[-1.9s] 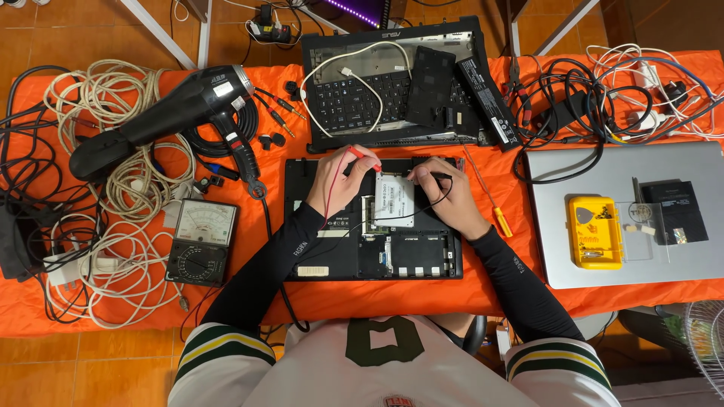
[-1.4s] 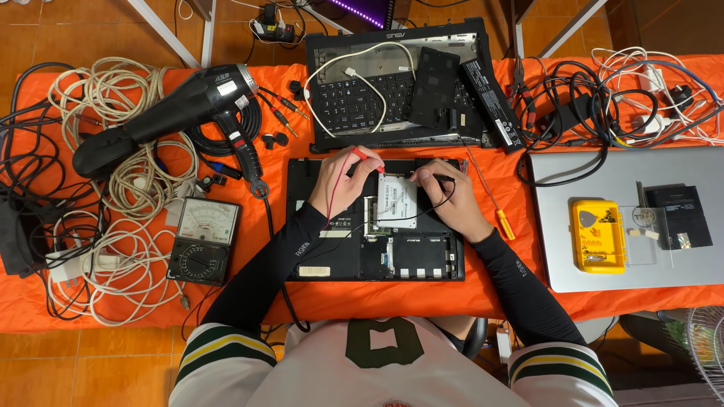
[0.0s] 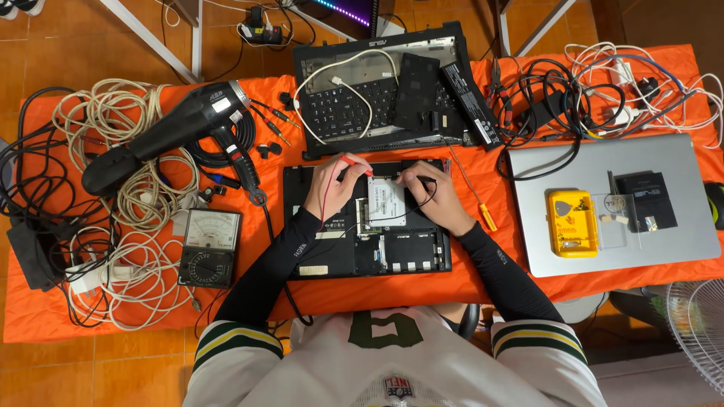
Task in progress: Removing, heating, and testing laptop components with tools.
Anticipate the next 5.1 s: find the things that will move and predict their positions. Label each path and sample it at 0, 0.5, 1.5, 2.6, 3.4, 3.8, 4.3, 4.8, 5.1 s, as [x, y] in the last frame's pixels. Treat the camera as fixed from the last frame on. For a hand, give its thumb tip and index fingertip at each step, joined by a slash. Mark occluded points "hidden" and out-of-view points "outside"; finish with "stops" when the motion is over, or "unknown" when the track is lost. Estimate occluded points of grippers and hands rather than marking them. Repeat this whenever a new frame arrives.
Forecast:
red multimeter probe: [356, 165] [356, 168] [356, 167] [358, 172] [359, 181] [361, 180] [362, 182] [363, 185] [365, 188]
left hand: [365, 166]/[366, 167] [364, 167]/[365, 169] [366, 168]/[366, 169] [368, 174]/[369, 172] [369, 184]/[370, 181] [370, 184]/[370, 181] [370, 187]/[371, 184] stops
right hand: [406, 176]/[400, 182] [406, 178]/[401, 184] [407, 178]/[403, 184] [408, 179]/[404, 186] [408, 185]/[403, 194] [408, 184]/[403, 193] [408, 186]/[404, 196] stops

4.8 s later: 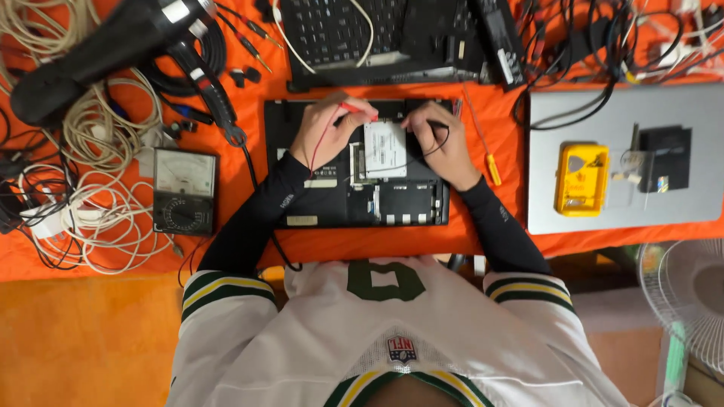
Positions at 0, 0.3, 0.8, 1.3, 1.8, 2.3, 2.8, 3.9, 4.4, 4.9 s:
red multimeter probe: [359, 111] [360, 116] [357, 121] [349, 121] [350, 119] [350, 108] [346, 104] [343, 114] [337, 118] [337, 124]
black multimeter probe: [431, 123] [434, 126] [434, 129] [429, 131] [427, 127] [426, 115] [420, 115] [418, 125] [414, 132] [413, 130]
left hand: [370, 116]/[368, 112] [372, 119]/[370, 114] [368, 125]/[366, 120] [358, 127]/[357, 122] [357, 128]/[359, 123] [359, 112]/[359, 111] [360, 111]/[359, 107] [351, 122]/[348, 116] [348, 122]/[344, 121] [352, 129]/[347, 124]
right hand: [415, 118]/[409, 129] [418, 117]/[411, 130] [415, 121]/[410, 132] [412, 123]/[407, 132] [412, 120]/[405, 133] [407, 108]/[401, 122] [403, 110]/[399, 123] [398, 115]/[399, 128] [395, 124]/[394, 133] [394, 122]/[394, 132]

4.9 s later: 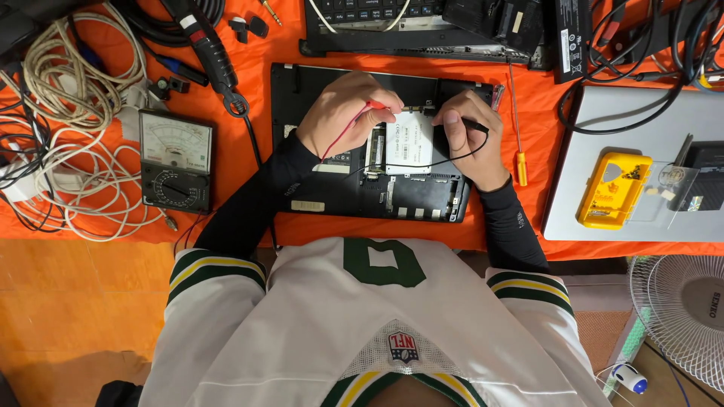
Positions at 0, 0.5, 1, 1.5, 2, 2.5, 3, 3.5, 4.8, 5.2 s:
red multimeter probe: [381, 106] [386, 108] [390, 103] [390, 93] [391, 94] [392, 91] [391, 91] [393, 94] [391, 83] [388, 83]
black multimeter probe: [467, 122] [464, 121] [461, 118] [469, 114] [468, 113] [466, 114] [468, 109] [465, 113] [466, 102] [463, 104]
left hand: [398, 115]/[393, 109] [397, 114]/[398, 107] [401, 112]/[402, 107] [403, 102]/[406, 94] [402, 103]/[406, 99] [400, 101]/[404, 95] [402, 97]/[405, 93] [400, 96]/[404, 91] [400, 89]/[404, 86] [400, 89]/[404, 85]
right hand: [447, 109]/[443, 119] [442, 109]/[439, 118] [443, 108]/[440, 115] [448, 103]/[442, 111] [449, 105]/[445, 111] [448, 105]/[444, 111] [449, 103]/[444, 108] [448, 103]/[445, 107] [446, 96]/[443, 102] [445, 96]/[442, 102]

